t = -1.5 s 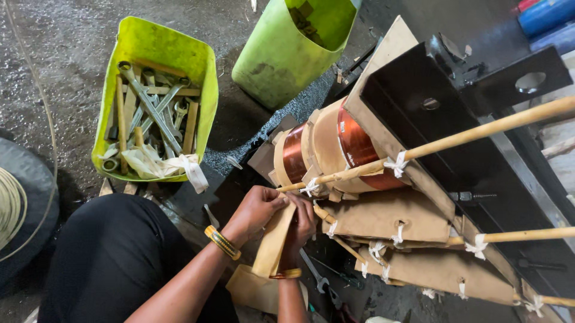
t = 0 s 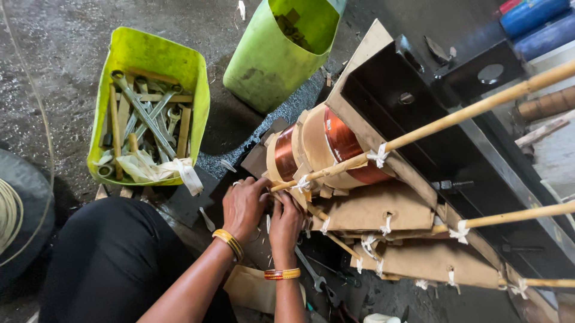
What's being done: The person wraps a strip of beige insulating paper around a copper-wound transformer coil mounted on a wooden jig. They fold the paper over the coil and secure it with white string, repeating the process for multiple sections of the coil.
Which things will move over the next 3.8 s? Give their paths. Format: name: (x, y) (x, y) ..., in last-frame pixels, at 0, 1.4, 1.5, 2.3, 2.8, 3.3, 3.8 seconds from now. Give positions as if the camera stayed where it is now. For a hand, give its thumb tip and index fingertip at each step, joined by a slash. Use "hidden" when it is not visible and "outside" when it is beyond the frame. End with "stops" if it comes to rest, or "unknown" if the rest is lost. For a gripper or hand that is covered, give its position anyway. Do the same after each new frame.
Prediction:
beige insulating paper strip: (298, 198) (256, 236) (262, 228) (287, 217) (302, 206) hidden hidden
left hand: (267, 195)/(268, 186) (278, 203)/(277, 213) (279, 195)/(281, 209) (276, 193)/(274, 188) (273, 194)/(276, 181) (264, 193)/(276, 184) (251, 201)/(250, 197)
right hand: (276, 199)/(279, 189) (279, 212)/(277, 200) (277, 207)/(277, 198) (279, 219)/(288, 209) (261, 210)/(282, 188) (273, 205)/(270, 198) (263, 204)/(257, 199)

